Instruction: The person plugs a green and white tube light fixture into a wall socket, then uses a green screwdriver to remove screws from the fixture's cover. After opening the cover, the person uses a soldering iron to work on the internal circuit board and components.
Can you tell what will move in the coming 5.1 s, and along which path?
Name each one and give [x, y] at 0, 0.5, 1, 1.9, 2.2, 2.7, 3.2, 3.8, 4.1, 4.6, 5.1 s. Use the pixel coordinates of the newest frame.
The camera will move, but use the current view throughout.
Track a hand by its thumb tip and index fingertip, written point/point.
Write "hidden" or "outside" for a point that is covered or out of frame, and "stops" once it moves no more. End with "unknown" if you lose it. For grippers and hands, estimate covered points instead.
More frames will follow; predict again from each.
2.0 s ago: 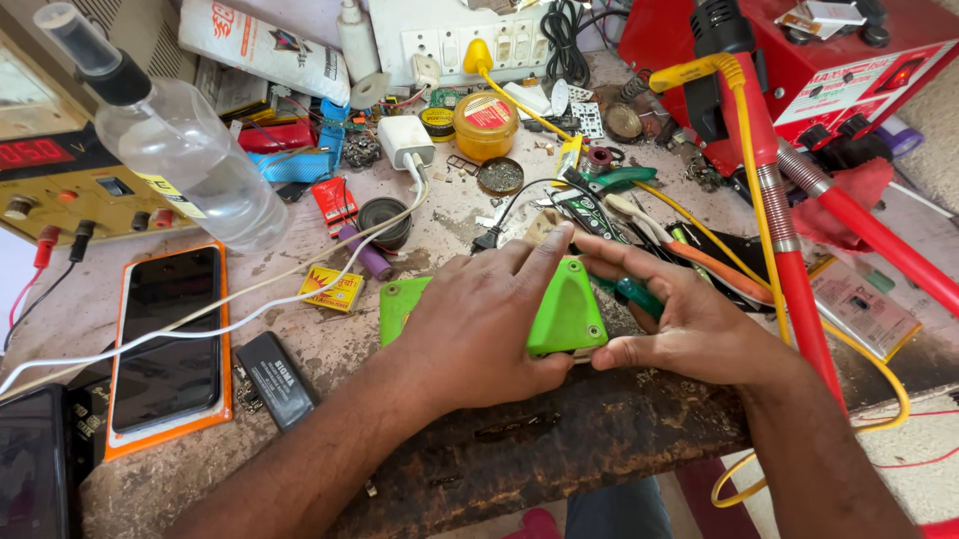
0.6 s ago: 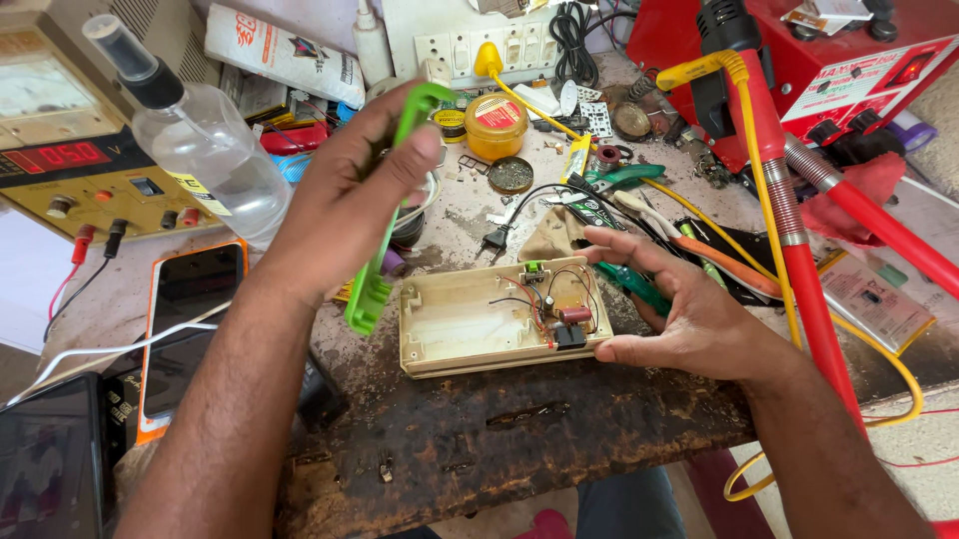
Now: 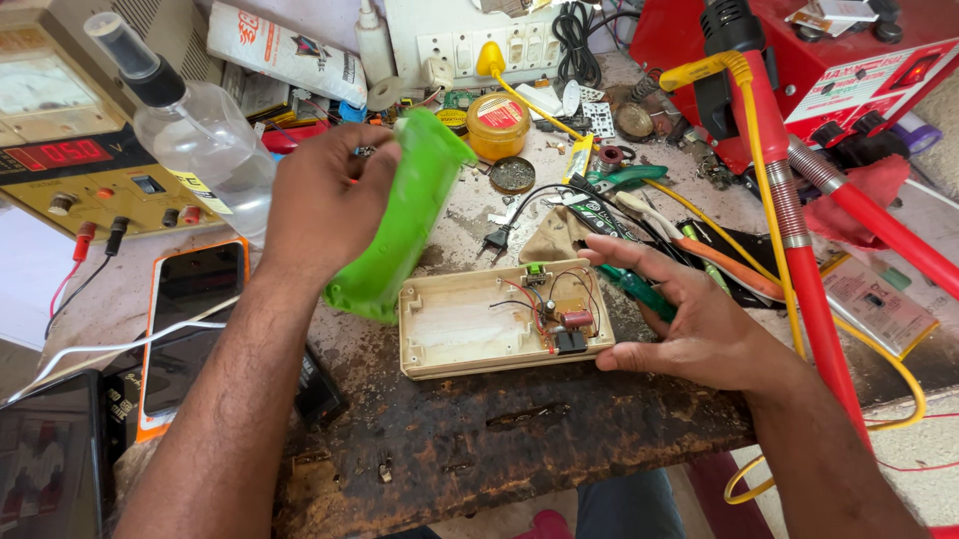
green plastic cover: [399, 217] [445, 245] [418, 224] [418, 224] [418, 224] [418, 224] [435, 234] stops
cream fixture housing with circuit board: [505, 317] [509, 324] [509, 324] [515, 328] [517, 329] [506, 320] [532, 318] stops
black rectangular battery: [318, 391] [318, 391] [318, 391] [318, 391] [318, 391] [318, 391] [318, 391] [302, 352] [374, 273] [500, 180] [535, 217]
left hand: [394, 149]/[388, 140] [469, 219]/[479, 209] [501, 308]/[495, 294] [500, 312]/[485, 304] [506, 312]/[499, 311] [379, 181]/[375, 170] [407, 245]/[395, 223] [336, 352]/[255, 311] [397, 286]/[324, 196] [498, 179]/[465, 116] [516, 212]/[515, 169]
right hand: [602, 366]/[587, 250] [629, 293]/[608, 235] [618, 319]/[601, 271] [615, 317]/[614, 288] [613, 314]/[614, 288] [607, 295]/[612, 262] [580, 374]/[571, 225] [562, 390]/[565, 254] [595, 341]/[586, 245] [587, 260]/[590, 191] [563, 236]/[558, 188]

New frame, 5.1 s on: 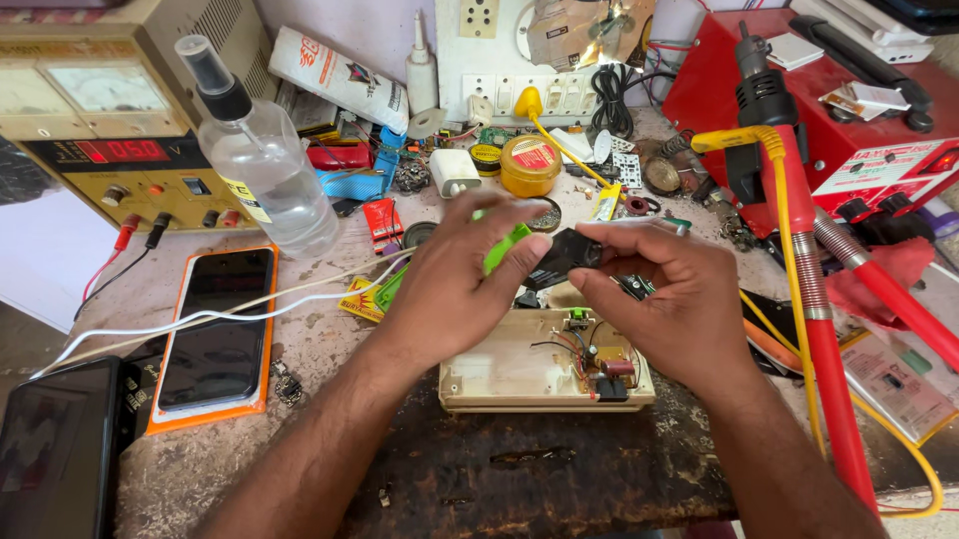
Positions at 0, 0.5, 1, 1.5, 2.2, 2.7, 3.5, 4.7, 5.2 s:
cream fixture housing with circuit board: [542, 362] [542, 362] [542, 362] [542, 362] [586, 369] [551, 403] [542, 386] [556, 398] [556, 398]
black rectangular battery: [557, 258] [541, 271] [537, 282] [534, 280] [534, 280] [568, 280] [544, 283] [546, 296] [547, 294]
yellow soldering iron: [712, 139] [712, 139] [712, 139] [712, 139] [712, 139] [712, 139] [712, 139] [716, 135] [678, 180]
left hand: [538, 250]/[542, 208] [539, 296]/[557, 240] [550, 307]/[562, 234] [601, 384]/[574, 352] [595, 390]/[591, 378] [556, 373]/[560, 373] [542, 355]/[542, 342] [546, 349]/[538, 340] [552, 354]/[546, 339]
right hand: [582, 278]/[581, 231] [569, 291]/[561, 259] [589, 364]/[581, 322] [599, 355]/[590, 344] [545, 315]/[491, 265] [561, 317]/[554, 251] [543, 320]/[525, 255] [686, 137]/[704, 122] [700, 145]/[694, 161]

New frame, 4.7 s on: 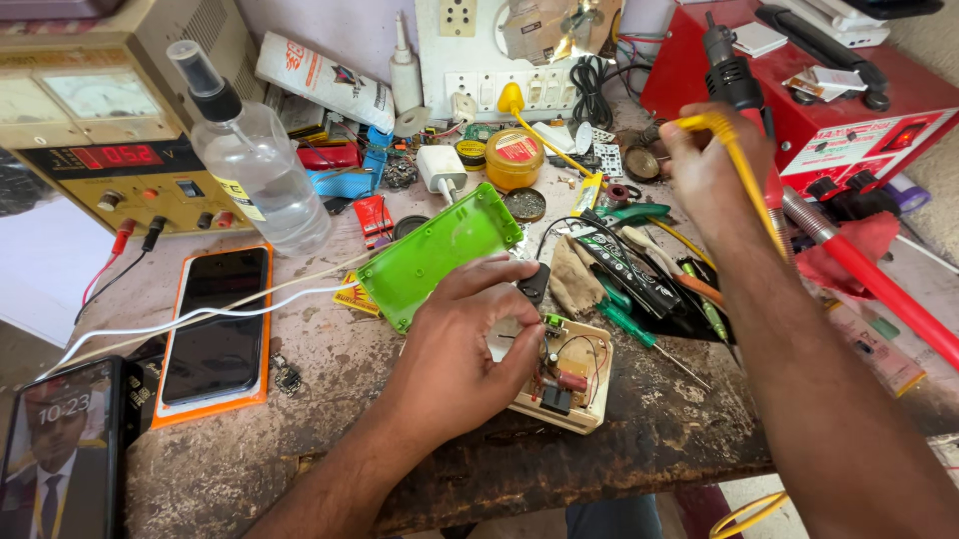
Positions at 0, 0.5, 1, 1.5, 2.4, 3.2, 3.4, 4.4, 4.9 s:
black rectangular battery: [533, 281] [535, 280] [524, 269] [524, 270] [523, 300] [530, 301] stops
yellow soldering iron: [692, 123] [656, 166] [638, 159] [655, 146] [581, 270] [578, 279] [575, 276] [817, 371] [787, 441]
right hand: [665, 127]/[681, 112] [675, 132]/[671, 148] [648, 139]/[651, 142] [688, 111]/[678, 119] [552, 333]/[568, 292] [548, 333]/[559, 290] [551, 334]/[557, 286] [875, 422]/[863, 376] [823, 462]/[801, 437]

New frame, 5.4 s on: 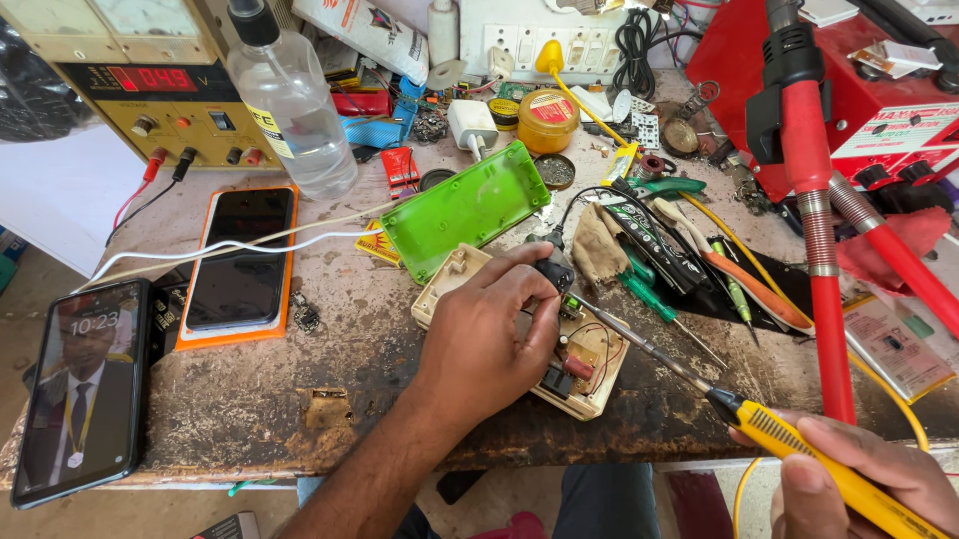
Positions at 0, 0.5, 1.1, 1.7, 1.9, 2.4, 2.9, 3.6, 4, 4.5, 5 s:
yellow soldering iron: [767, 428] [763, 421] [766, 418] [770, 417] [766, 416] [766, 414] [788, 417] [693, 290] [677, 236] [611, 250] [604, 245]
left hand: [550, 308]/[544, 300] [552, 308]/[544, 298] [553, 307]/[544, 297] [551, 308]/[546, 297] [551, 308]/[545, 297] [552, 307]/[546, 298] [551, 307]/[543, 298] [546, 308]/[541, 298] [545, 305]/[539, 294] [529, 311]/[532, 286] [513, 312]/[503, 305]
right hand: [803, 451]/[798, 421] [799, 442]/[797, 413] [808, 442]/[798, 417] [824, 441]/[806, 417] [824, 442]/[811, 417] [829, 436]/[820, 426] [843, 422]/[826, 397] [711, 338]/[708, 282] [617, 302]/[662, 247] [569, 343]/[599, 262] [570, 331]/[592, 260]

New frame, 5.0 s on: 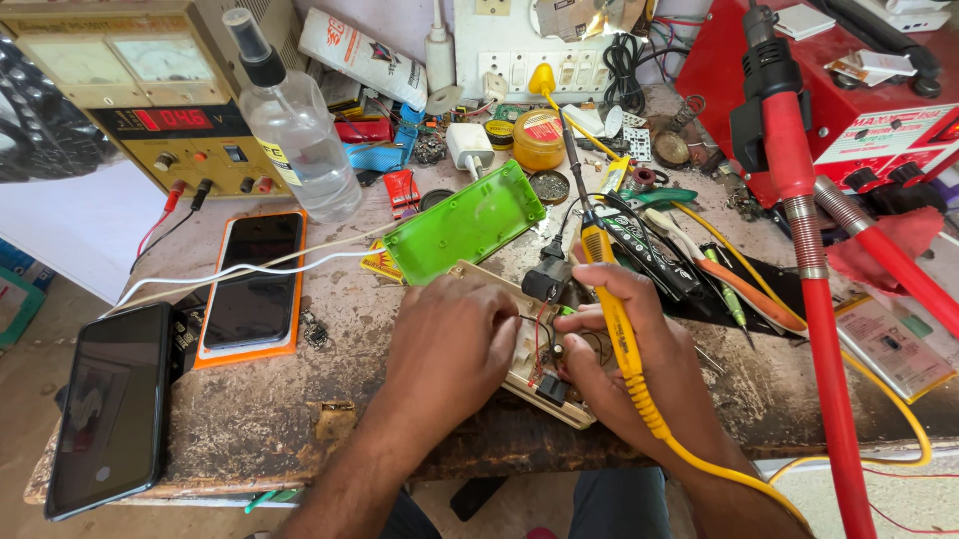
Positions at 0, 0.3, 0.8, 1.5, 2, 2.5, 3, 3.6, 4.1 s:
black rectangular battery: [547, 279] [550, 282] [553, 277] [560, 281] [578, 289] stops
yellow soldering iron: [599, 255] [584, 249] [586, 237] [602, 241] [627, 290] [630, 288] [664, 252] [753, 335] [819, 426]
left hand: [515, 323]/[505, 317] [532, 323]/[527, 308] [546, 326]/[531, 315] [583, 291]/[556, 259] [571, 323]/[553, 264] [581, 343]/[572, 327] [567, 325]/[561, 316] stops
right hand: [570, 339]/[587, 270] [559, 338]/[573, 263] [548, 317]/[574, 240] [557, 303]/[597, 242] [591, 330]/[620, 300] [599, 331]/[629, 302] [618, 311]/[653, 269] [758, 375]/[789, 340] [858, 461]/[869, 454]

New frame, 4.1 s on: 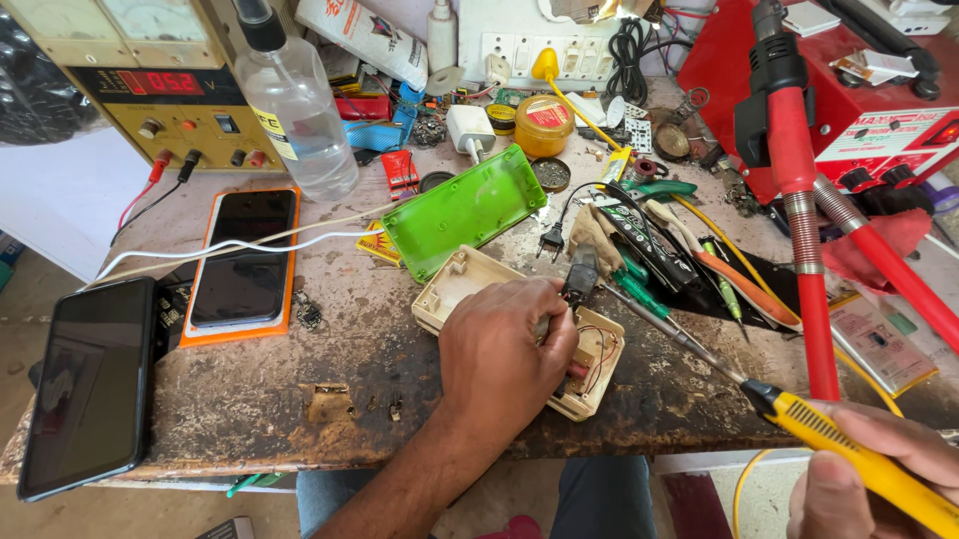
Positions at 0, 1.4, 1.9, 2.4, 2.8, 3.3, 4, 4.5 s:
yellow soldering iron: [802, 419] [759, 435] [755, 435] [760, 434] [757, 433] [756, 432] [750, 431] [798, 424]
right hand: [838, 453]/[848, 447] [770, 456]/[791, 442] [762, 452]/[783, 442] [771, 456]/[791, 444] [769, 457]/[792, 449] [766, 453]/[790, 446] [763, 459]/[788, 445] [829, 452]/[842, 450]

